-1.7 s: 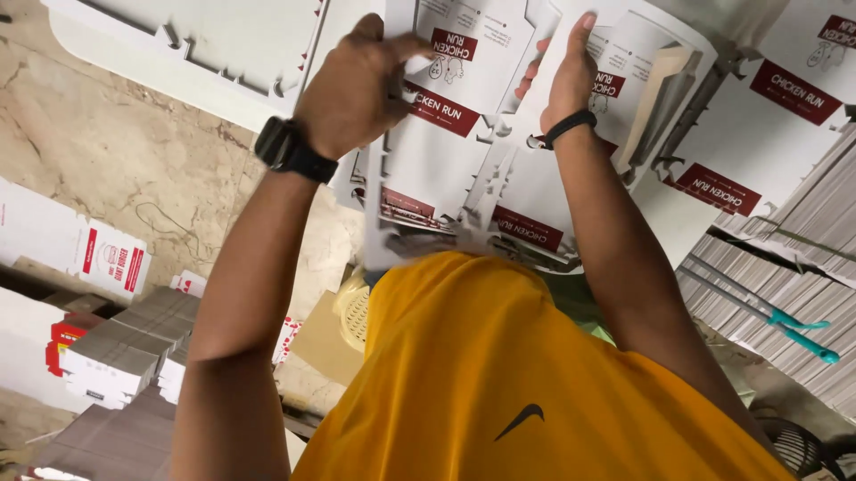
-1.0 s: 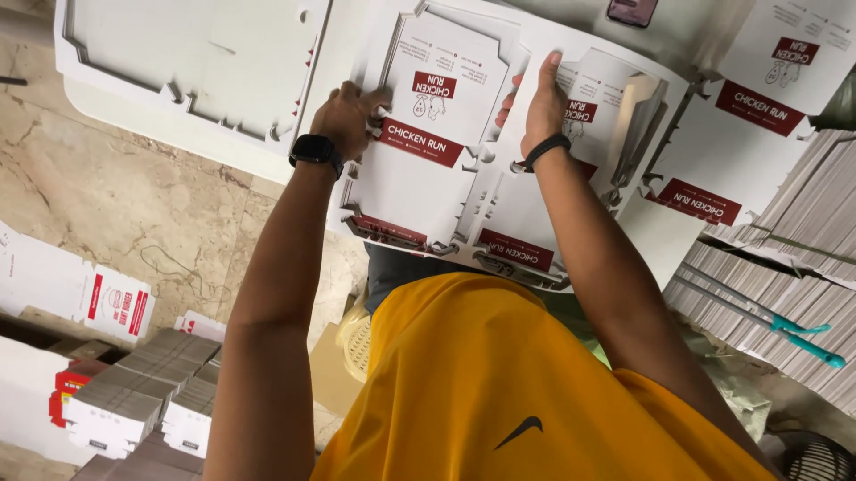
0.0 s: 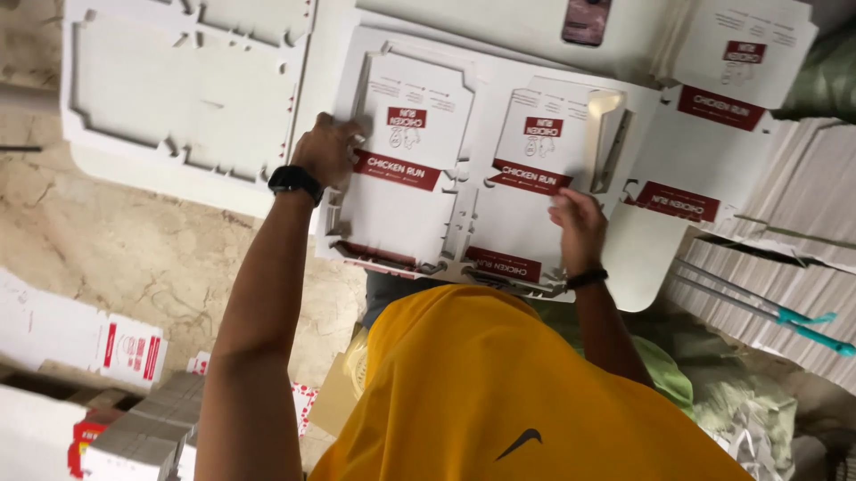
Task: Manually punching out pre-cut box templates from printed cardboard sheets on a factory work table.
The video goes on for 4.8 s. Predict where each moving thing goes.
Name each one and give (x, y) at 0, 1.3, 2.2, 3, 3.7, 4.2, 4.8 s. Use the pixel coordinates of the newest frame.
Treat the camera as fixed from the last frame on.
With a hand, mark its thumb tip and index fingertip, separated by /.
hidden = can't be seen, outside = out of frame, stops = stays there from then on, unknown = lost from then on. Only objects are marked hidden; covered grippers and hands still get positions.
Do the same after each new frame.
white die-cut cardboard waste frames: (475, 167) (483, 198) (469, 186) (498, 177) (503, 185) (481, 155) (175, 118)
left hand: (349, 160)/(361, 138) (382, 225)/(438, 192) (333, 179)/(361, 148) (318, 145)/(353, 115) (353, 166)/(393, 143) (111, 228)/(139, 166) (39, 253)/(27, 216)
right hand: (559, 197)/(563, 191) (612, 216)/(630, 182) (587, 238)/(584, 204) (654, 231)/(643, 188) (675, 256)/(682, 212) (833, 244)/(833, 266) (467, 3)/outside

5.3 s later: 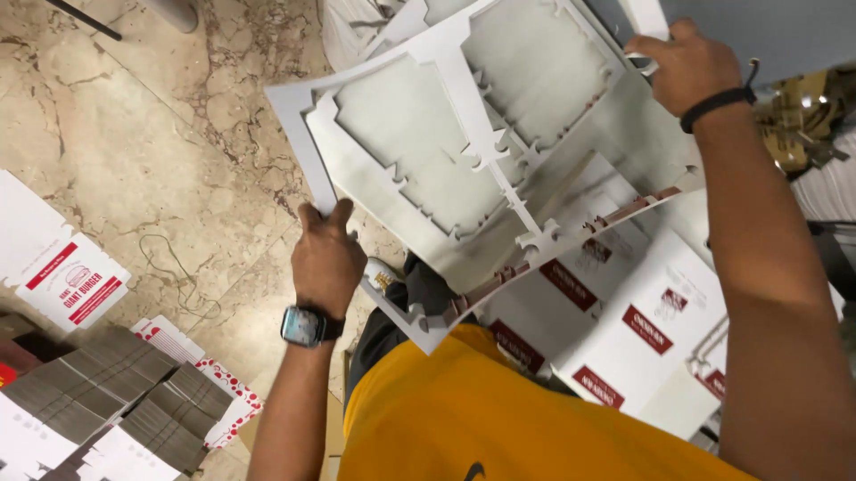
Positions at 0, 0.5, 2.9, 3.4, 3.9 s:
white die-cut cardboard waste frames: (481, 140) (473, 90) (469, 87) (475, 85) (474, 92)
left hand: (341, 242)/(350, 208) (378, 211)/(377, 175) (401, 196)/(386, 173) (407, 196)/(390, 169) (406, 193)/(384, 173)
right hand: (668, 70)/(632, 51) (594, 12)/(558, 10) unknown

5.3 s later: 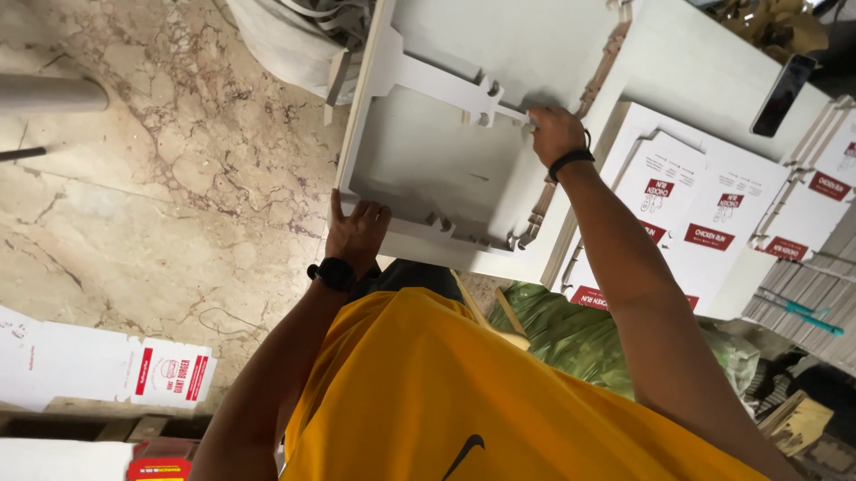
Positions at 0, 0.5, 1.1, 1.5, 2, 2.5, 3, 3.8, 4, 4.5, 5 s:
stack of Chicken Run box blanks: (637, 230) (637, 230) (637, 230) (637, 230) (637, 230) (622, 222) (615, 217) (638, 229) (689, 260) (816, 286) outside
left hand: (377, 220)/(384, 216) (370, 220)/(380, 217) (368, 225)/(379, 216) (376, 235)/(391, 209) (520, 282)/(539, 259) (578, 280)/(575, 246) (569, 246)/(544, 232) (636, 269)/(602, 252) (685, 308)/(664, 287) (758, 316)/(743, 294) (688, 326)/(676, 308)
right hand: (537, 131)/(531, 118) (549, 135)/(554, 102) (550, 135)/(559, 120) (537, 210)/(568, 192) (575, 331)/(594, 334) (624, 284)/(638, 276) (634, 278)/(625, 269) (641, 267)/(623, 259) (686, 299)/(671, 284) (825, 343)/(829, 321) outside

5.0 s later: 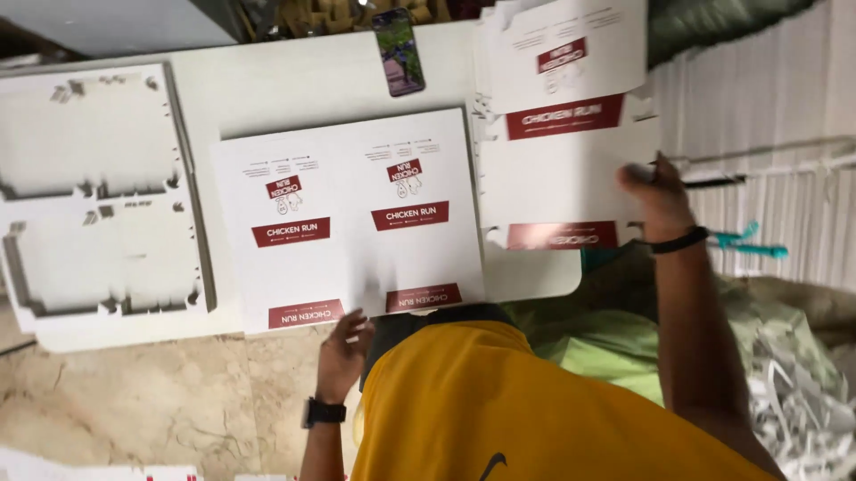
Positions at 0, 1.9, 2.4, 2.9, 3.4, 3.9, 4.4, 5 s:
stack of Chicken Run box blanks: (564, 118) (546, 103) stops
left hand: (368, 326)/(361, 309) (259, 329)/(239, 314) (270, 328)/(247, 315) (270, 320)/(259, 315) (250, 315)/(242, 308) (263, 309)/(257, 305) (269, 307)/(260, 307) (271, 306)/(257, 310)

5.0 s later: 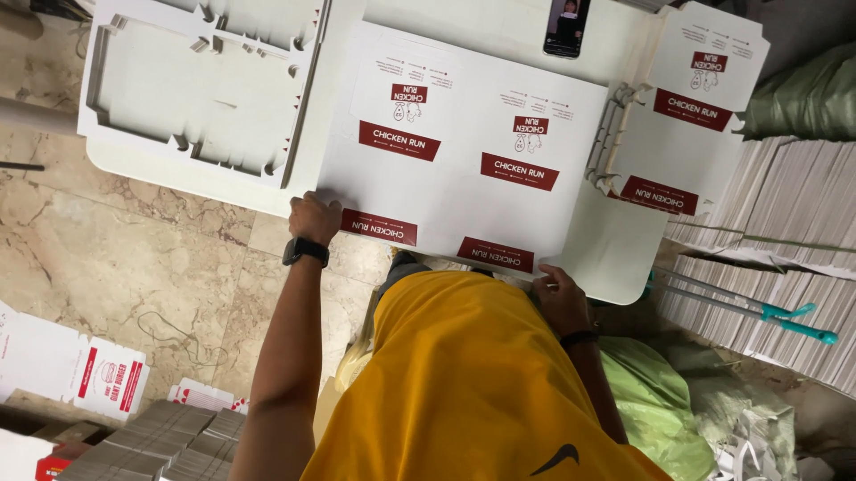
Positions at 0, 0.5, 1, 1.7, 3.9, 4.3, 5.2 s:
batch of printed Chicken Run sheets: (459, 154) (459, 153) (462, 154) (465, 152) (468, 137) (481, 168) (500, 154)
left hand: (333, 206)/(315, 205) (333, 207)/(316, 204) (337, 201)/(314, 196) (343, 199)/(330, 192) (375, 183)/(364, 172) (356, 226)/(346, 220) (344, 214)/(327, 215)

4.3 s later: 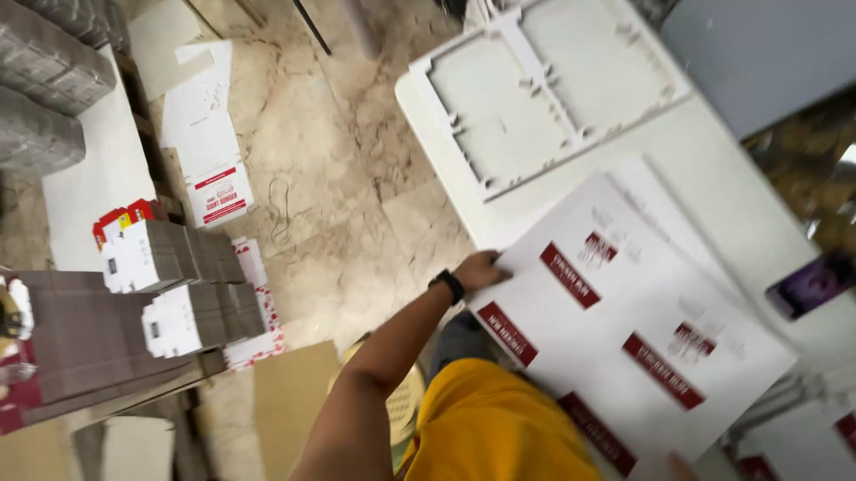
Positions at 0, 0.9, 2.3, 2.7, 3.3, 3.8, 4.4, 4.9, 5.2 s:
batch of printed Chicken Run sheets: (618, 323) (689, 333) (645, 304) (677, 285) (610, 292) stops
left hand: (512, 273)/(503, 261) (541, 263)/(526, 252) (538, 264)/(529, 254) (541, 251)/(530, 246) (509, 291)/(498, 287) (541, 356)/(528, 355) (537, 360)/(524, 360) (535, 364)/(517, 364) (535, 377)/(528, 379)
right hand: (709, 453)/(701, 440) (742, 449)/(784, 453) unknown

